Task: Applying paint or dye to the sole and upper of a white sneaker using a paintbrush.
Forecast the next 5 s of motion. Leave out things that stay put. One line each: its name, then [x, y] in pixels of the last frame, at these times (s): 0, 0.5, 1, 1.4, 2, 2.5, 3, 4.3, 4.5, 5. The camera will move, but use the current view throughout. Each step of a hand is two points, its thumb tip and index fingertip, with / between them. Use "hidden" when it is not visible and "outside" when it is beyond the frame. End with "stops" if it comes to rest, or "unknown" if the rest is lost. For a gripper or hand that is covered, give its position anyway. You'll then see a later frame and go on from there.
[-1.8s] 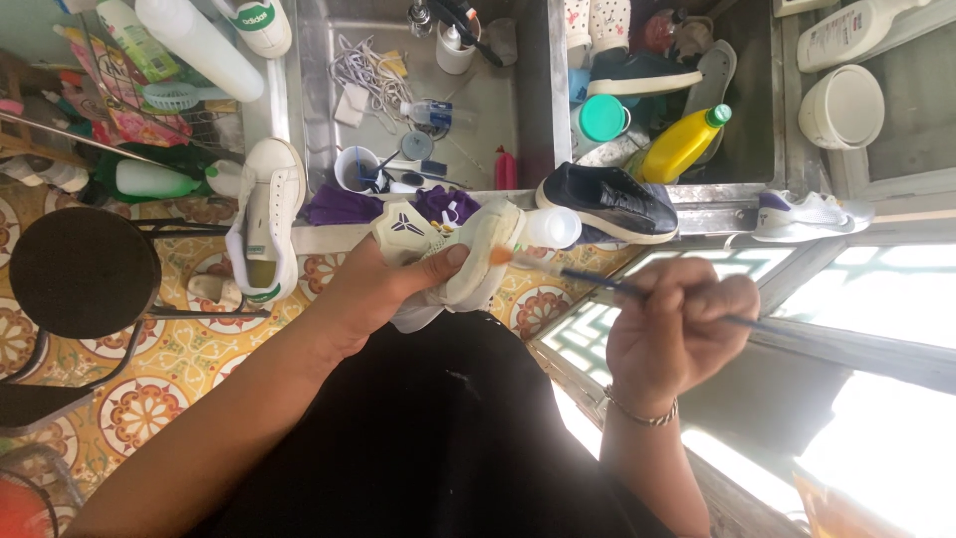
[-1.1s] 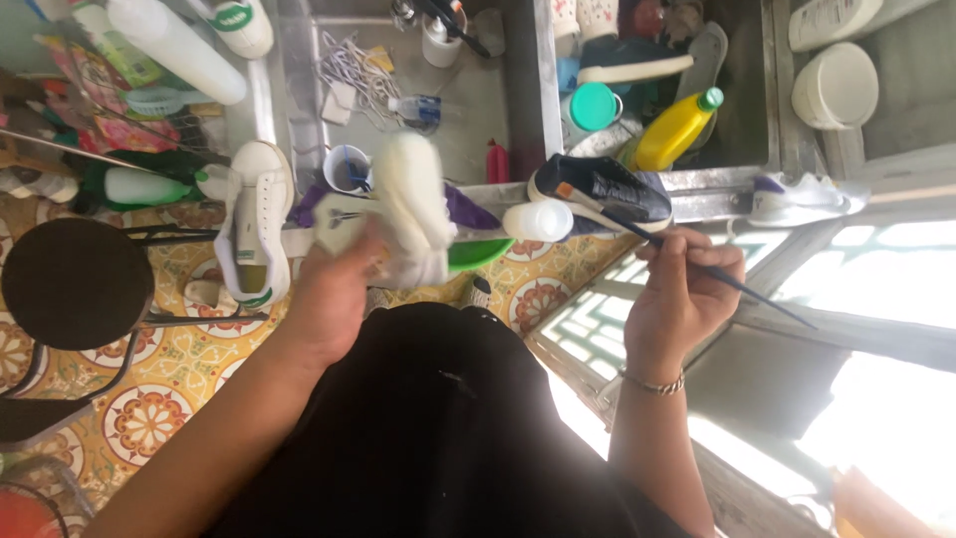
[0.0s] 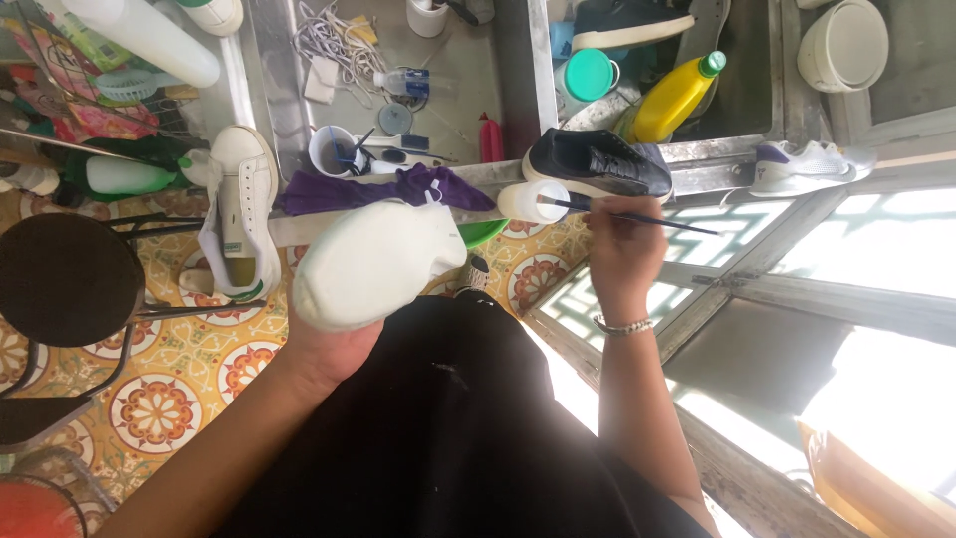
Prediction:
white sneaker with purple logo: [376, 263] [394, 264] [429, 244] [435, 249] [423, 245] [416, 249] [408, 250] [392, 254] [390, 267] [393, 264]
thin blue paintbrush: [620, 215] [669, 233] [639, 264] [568, 265] [571, 266] [575, 270] [577, 278] [627, 270] [668, 247] [590, 210]
left hand: [355, 270]/[371, 237] [357, 226]/[404, 219] [392, 200]/[435, 195] [402, 193]/[461, 189] [388, 195]/[442, 197] [388, 213]/[431, 223] [376, 214]/[426, 221] [353, 219]/[411, 215] [347, 233]/[396, 222] [349, 230]/[399, 218]
right hand: [594, 206]/[607, 209] [654, 218]/[669, 227] [657, 255]/[676, 262] [583, 257]/[603, 261] [579, 264]/[607, 272] [575, 267]/[604, 287] [563, 270]/[591, 287] [608, 258]/[629, 275] [640, 227]/[659, 233] [567, 200]/[581, 203]

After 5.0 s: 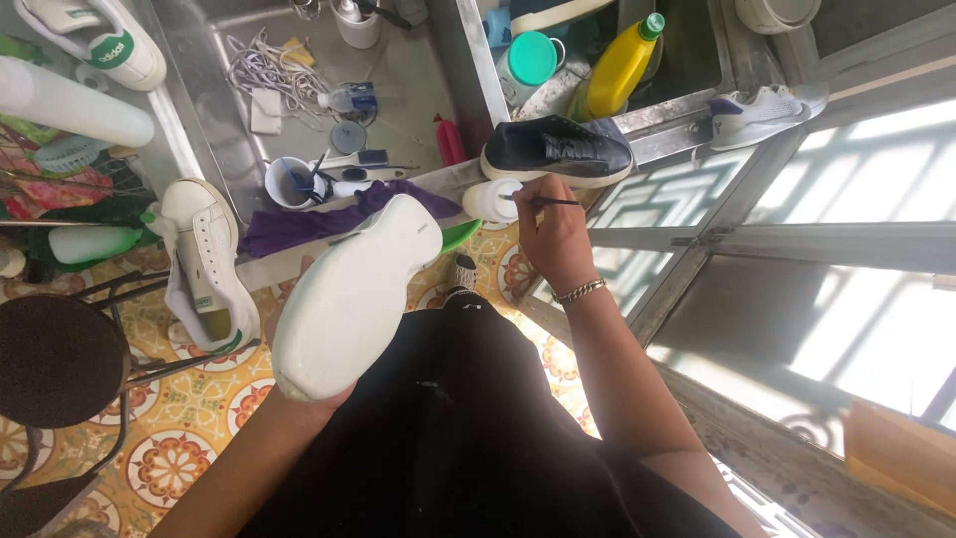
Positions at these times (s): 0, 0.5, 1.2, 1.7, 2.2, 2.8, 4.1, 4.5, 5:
white sneaker with purple logo: [356, 294] [361, 289] [389, 252] [389, 242] [384, 244] [375, 249] [357, 243] [353, 244] [344, 260]
thin blue paintbrush: [541, 200] [624, 204] [572, 249] [512, 284] [506, 284] [485, 344] [491, 362] [504, 353] [609, 226]
left hand: [303, 270]/[352, 248] [314, 264]/[355, 241] [347, 231]/[380, 211] [351, 226]/[377, 199] [343, 228]/[375, 201] [330, 229]/[367, 202] [305, 223]/[349, 196] [304, 224]/[347, 198] [288, 248]/[330, 217]
right hand: [517, 195]/[530, 196] [598, 190]/[616, 196] [591, 239]/[612, 243] [510, 277]/[537, 282] [501, 278]/[528, 284] [477, 323]/[502, 330] [480, 347]/[508, 354] [487, 337]/[511, 346] [584, 211]/[601, 222]

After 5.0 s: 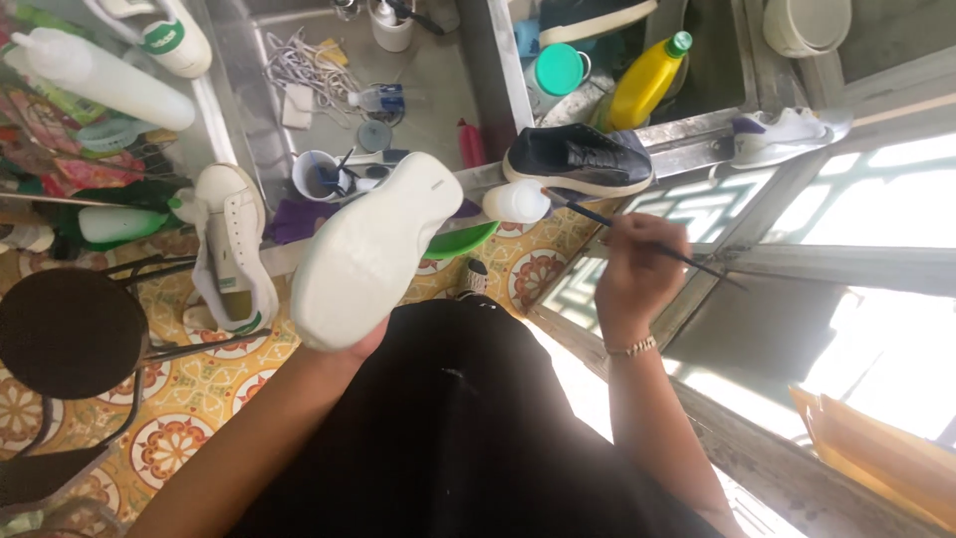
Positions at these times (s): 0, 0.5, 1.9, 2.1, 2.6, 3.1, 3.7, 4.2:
white sneaker with purple logo: [373, 251] [377, 266] [413, 248] [405, 243] [399, 242] [409, 240] stops
thin blue paintbrush: [639, 238] [568, 210] [577, 281] [549, 343] [536, 332] [567, 300] [538, 322] [522, 324]
left hand: [321, 235]/[364, 208] [327, 246]/[368, 224] [367, 229]/[408, 203] [366, 233]/[401, 202] [357, 230]/[394, 198] [372, 231]/[410, 205] [372, 223]/[410, 197] [367, 231]/[408, 204]
right hand: [615, 221]/[632, 233] [550, 202]/[559, 206] [578, 276]/[599, 286] [544, 329]/[572, 339] [545, 328]/[568, 341] [567, 300]/[591, 310] [551, 314]/[573, 320] [539, 326]/[561, 328]

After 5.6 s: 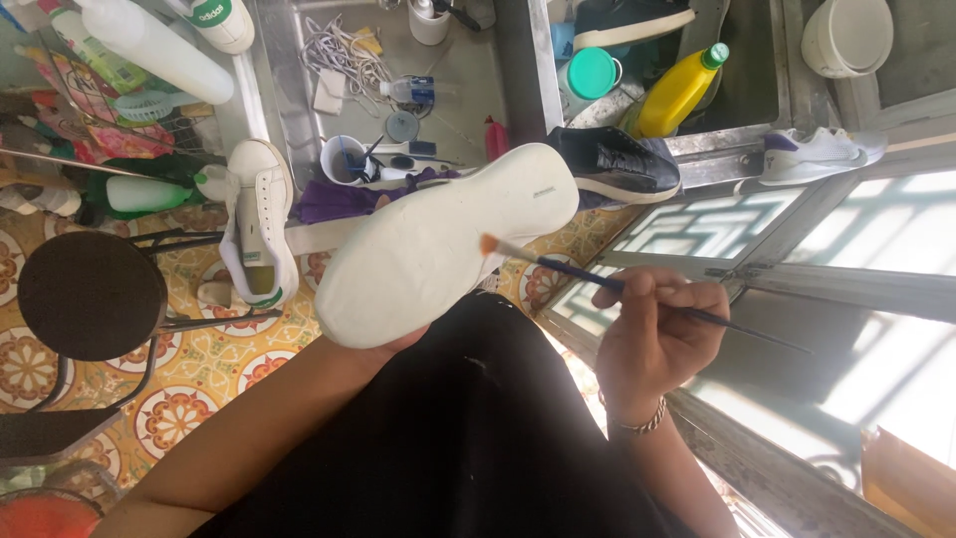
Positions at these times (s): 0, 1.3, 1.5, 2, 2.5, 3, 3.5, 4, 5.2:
white sneaker with purple logo: [445, 244] [435, 260] [436, 258] [439, 265] [412, 282] [415, 287] [419, 281] [433, 264] [427, 273]
thin blue paintbrush: [635, 293] [629, 303] [606, 372] [607, 343] [607, 215] [603, 191] [671, 218] [668, 261] [616, 356]
left hand: [389, 226]/[434, 199] [367, 222]/[401, 208] [365, 225]/[399, 211] [365, 228]/[402, 218] [385, 227]/[423, 222] [382, 224]/[423, 222] [387, 222]/[428, 222] [374, 225]/[415, 225] [374, 243]/[440, 248]
right hand: [639, 284]/[664, 295] [611, 287]/[640, 301] [580, 350]/[613, 354] [597, 329]/[626, 337] [595, 205]/[609, 207] [578, 186]/[595, 187] [657, 204]/[672, 213] [690, 253]/[706, 262] [613, 340]/[649, 353]

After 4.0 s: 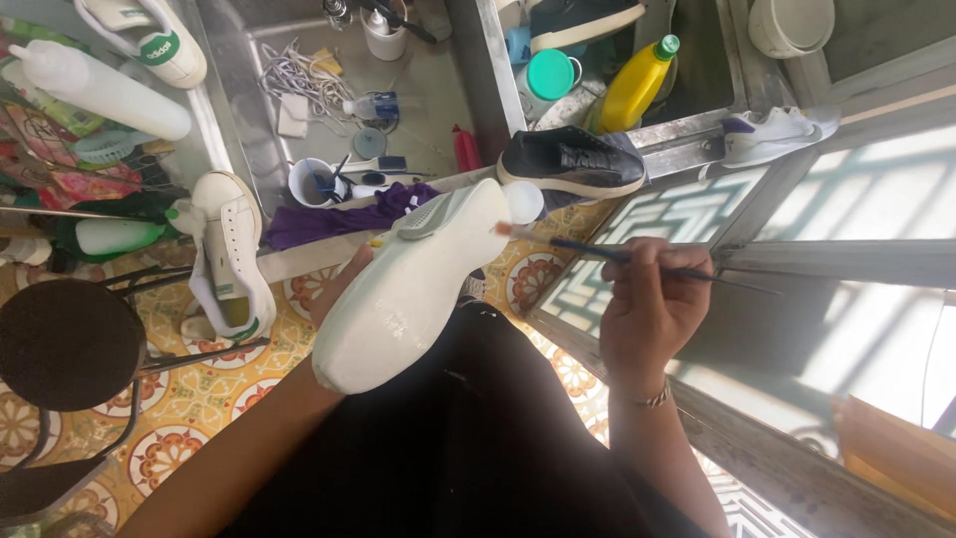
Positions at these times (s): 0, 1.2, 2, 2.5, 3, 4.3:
white sneaker with purple logo: [411, 284] [397, 298] [396, 302] [396, 297] [393, 299] [397, 288]
thin blue paintbrush: [630, 260] [583, 361] [619, 310] [584, 358] [573, 354] [586, 300]
left hand: [348, 252]/[389, 247] [340, 275]/[409, 271] [339, 264]/[403, 263] [330, 272]/[397, 270] [333, 272]/[394, 265] [336, 245]/[367, 232]
right hand: [649, 250]/[665, 257] [578, 346]/[614, 355] [619, 296]/[649, 320] [581, 342]/[609, 358] [572, 334]/[596, 352] [574, 291]/[602, 306]

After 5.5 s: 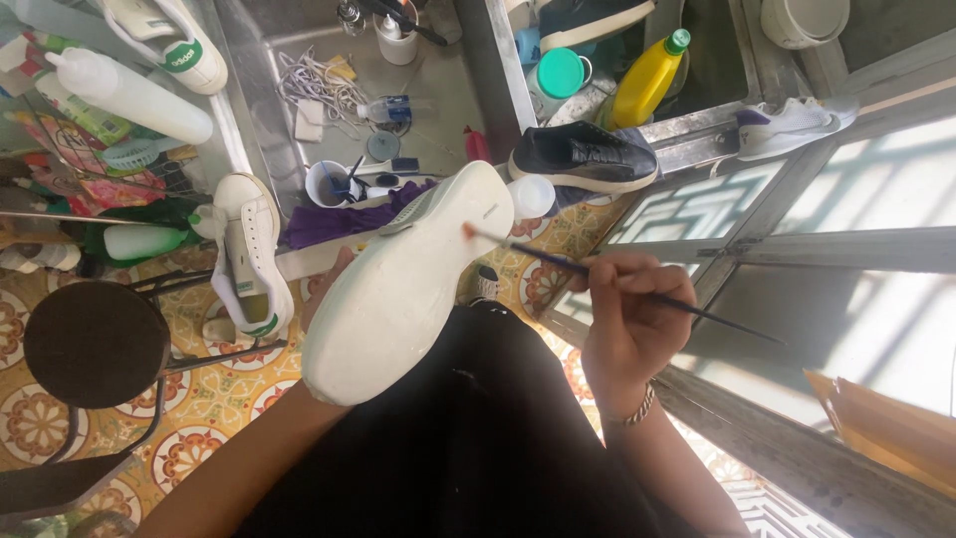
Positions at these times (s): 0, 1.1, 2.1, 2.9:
white sneaker with purple logo: [406, 281] [403, 290] [372, 217] [375, 236]
thin blue paintbrush: [615, 282] [612, 294] [620, 235] [634, 219]
left hand: [372, 248]/[386, 226] [383, 245]/[383, 210] [340, 218]/[376, 201] [392, 255]/[388, 221]
right hand: [597, 274]/[621, 285] [592, 289]/[618, 308] [597, 220]/[613, 224] [611, 205]/[627, 211]

